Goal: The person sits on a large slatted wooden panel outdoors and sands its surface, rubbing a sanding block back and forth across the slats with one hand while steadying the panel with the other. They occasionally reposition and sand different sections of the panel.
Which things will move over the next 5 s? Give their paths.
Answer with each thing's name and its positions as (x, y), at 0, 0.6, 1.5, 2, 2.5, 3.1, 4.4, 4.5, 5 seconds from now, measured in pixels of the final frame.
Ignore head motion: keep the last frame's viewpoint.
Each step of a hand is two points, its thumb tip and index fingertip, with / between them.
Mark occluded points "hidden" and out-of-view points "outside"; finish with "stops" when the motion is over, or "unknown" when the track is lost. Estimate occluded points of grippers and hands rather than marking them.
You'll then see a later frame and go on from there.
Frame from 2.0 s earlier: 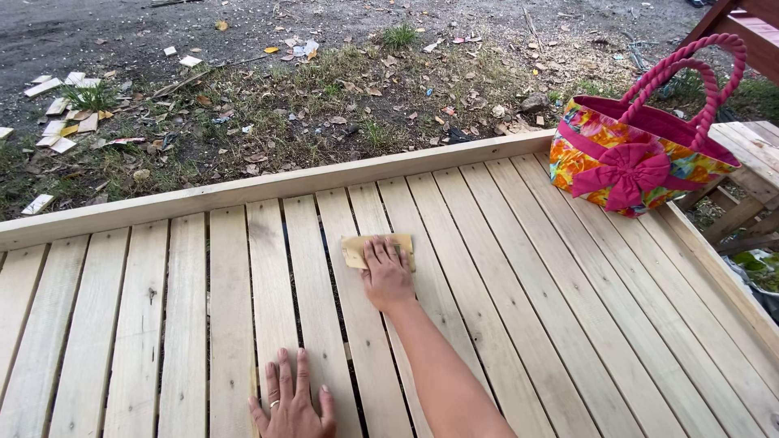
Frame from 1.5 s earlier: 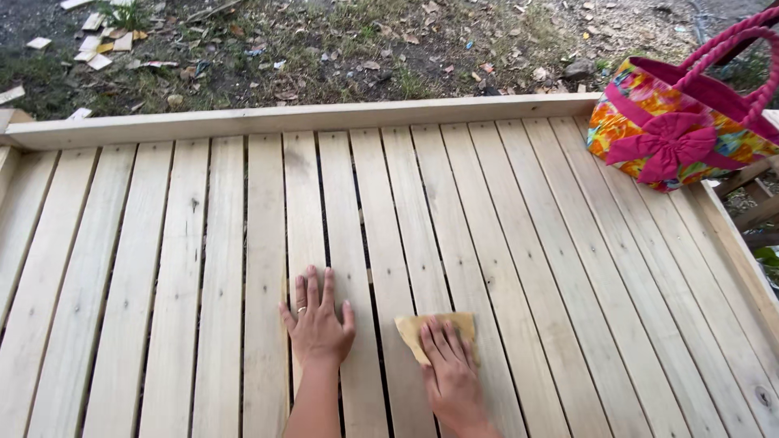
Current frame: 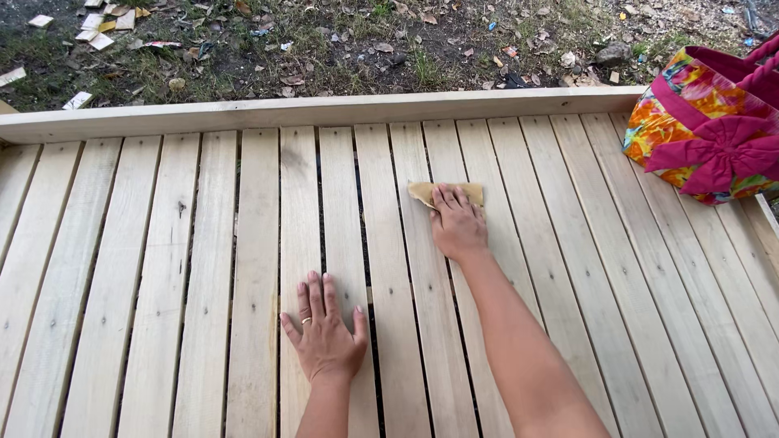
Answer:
tan sandpaper sheet: (448, 200) (469, 340) (448, 354) (430, 231) (452, 364) (586, 233) outside outside outside
left hand: (355, 312)/(322, 278) (357, 300)/(323, 265) (355, 295)/(323, 265) (351, 305)/(320, 272) (351, 295)/(321, 265) (499, 218)/(478, 155) outside outside (681, 433)/(709, 406)
right hand: (432, 213)/(436, 188) (460, 373)/(462, 333) (427, 367)/(432, 338) (411, 248)/(416, 223) (432, 362)/(435, 337) (595, 256)/(603, 226) outside outside outside

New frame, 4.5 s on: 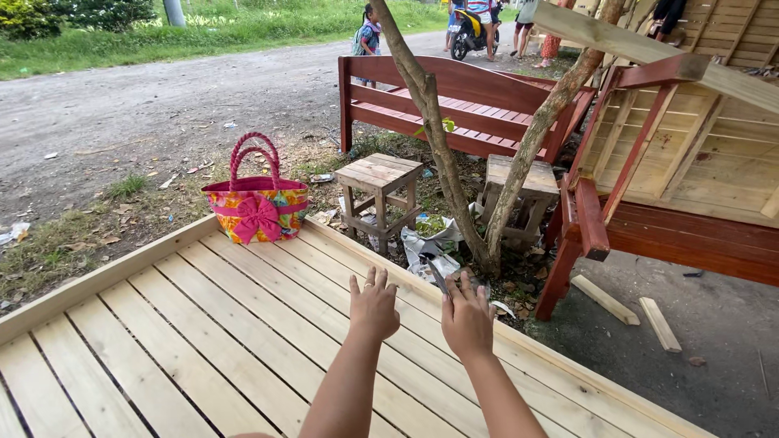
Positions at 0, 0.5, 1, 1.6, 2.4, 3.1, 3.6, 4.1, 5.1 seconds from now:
tan sandpaper sheet: (444, 282) (444, 388) (350, 327) (496, 416) outside (297, 333) (278, 305) (229, 287) (302, 266)
left hand: (390, 311)/(390, 288) (347, 352)/(353, 327) (321, 369)/(310, 341) (310, 356)/(282, 338) (263, 359)/(244, 338) (208, 375)/(183, 367) (210, 331)/(183, 323) (209, 344)/(182, 336) (243, 279)/(223, 261)
right hand: (444, 296)/(447, 275) (426, 402)/(429, 379) (332, 337)/(337, 319) (468, 426)/(479, 399) outside/(408, 430) (282, 353)/(277, 335) (266, 321)/(259, 307) (218, 302)/(209, 288) (301, 267)/(308, 274)

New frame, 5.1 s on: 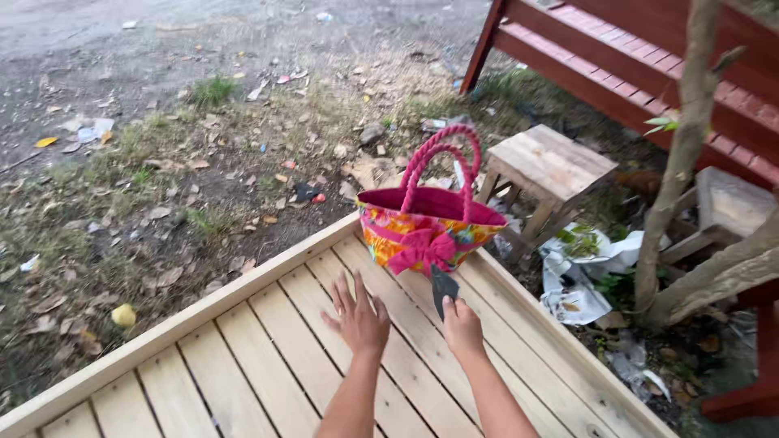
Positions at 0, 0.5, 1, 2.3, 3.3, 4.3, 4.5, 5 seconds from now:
tan sandpaper sheet: (444, 292) (503, 284) (525, 257) (419, 340) (374, 273) (420, 356) (438, 388) (398, 294)
floral tote bag with pink bow and rope handles: (426, 229) (433, 239) (402, 271) (197, 353) stops
left hand: (376, 301)/(355, 272) (434, 233)/(417, 216) (410, 202)/(398, 202) (329, 304)/(308, 281) (327, 310)/(307, 285) (329, 306)/(308, 281) stops
right hand: (446, 297)/(448, 302) (511, 279)/(495, 287) (539, 243)/(523, 250) (396, 355)/(393, 325) (350, 281)/(351, 259) (399, 378)/(393, 341) (416, 402)/(409, 363) (373, 310)/(373, 279)

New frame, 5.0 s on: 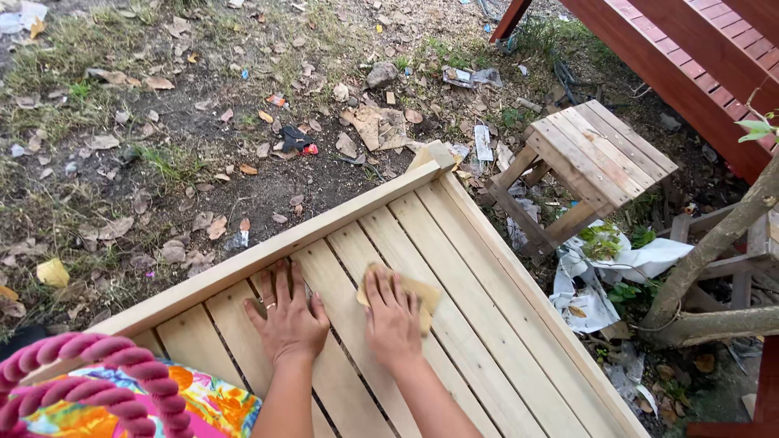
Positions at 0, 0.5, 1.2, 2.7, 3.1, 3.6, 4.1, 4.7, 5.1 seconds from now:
tan sandpaper sheet: (400, 296) (397, 294) (420, 325) (451, 394) (388, 249) (445, 391) (399, 288) (377, 256) (440, 385)
right hand: (367, 311)/(372, 273) (369, 297)/(378, 262) (392, 341)/(396, 310) (415, 400)/(414, 369) (355, 261)/(358, 232) (414, 414)/(412, 374) (370, 307)/(366, 276) (345, 271)/(345, 242) (403, 406)/(400, 364)

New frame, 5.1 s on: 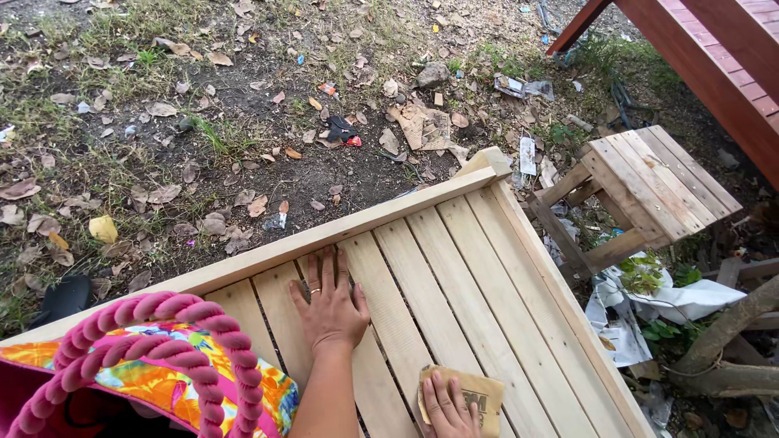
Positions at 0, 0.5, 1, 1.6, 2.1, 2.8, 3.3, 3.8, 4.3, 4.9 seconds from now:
tan sandpaper sheet: (463, 400) (428, 301) (440, 324) (464, 382) (430, 263) (445, 297) (480, 416) (434, 255) (528, 416) (449, 275)
right hand: (422, 415)/(423, 371) (394, 316)/(398, 281) (406, 343)/(409, 306) (423, 390)/(434, 345) (387, 260)/(396, 232) (406, 302)/(412, 270) (441, 398)/(442, 373) (396, 253)/(400, 230) (487, 425)/(485, 383) (406, 282)/(413, 249)

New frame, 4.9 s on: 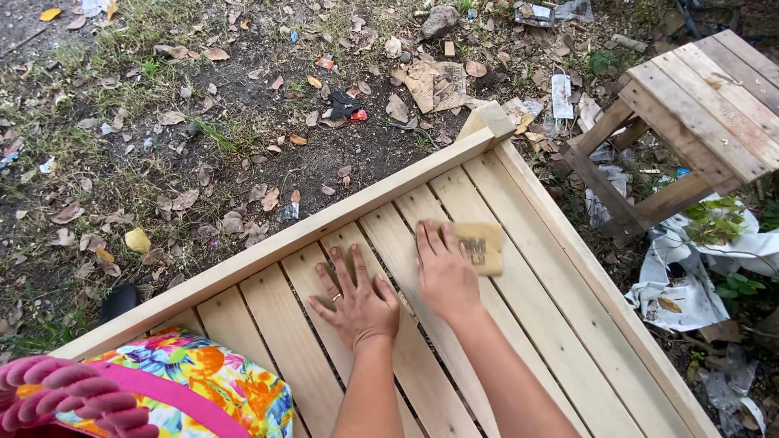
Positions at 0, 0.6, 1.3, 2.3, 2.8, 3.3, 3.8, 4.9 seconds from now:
tan sandpaper sheet: (464, 248) (463, 259) (465, 269) (560, 370) (472, 215) (573, 360) (517, 261) outside
right hand: (416, 261)/(422, 224) (447, 227)/(446, 202) (440, 232)/(449, 203) (521, 381)/(516, 341) (431, 224)/(434, 193) (532, 367)/(532, 331) (482, 270)/(478, 239) (561, 437)/(561, 392)

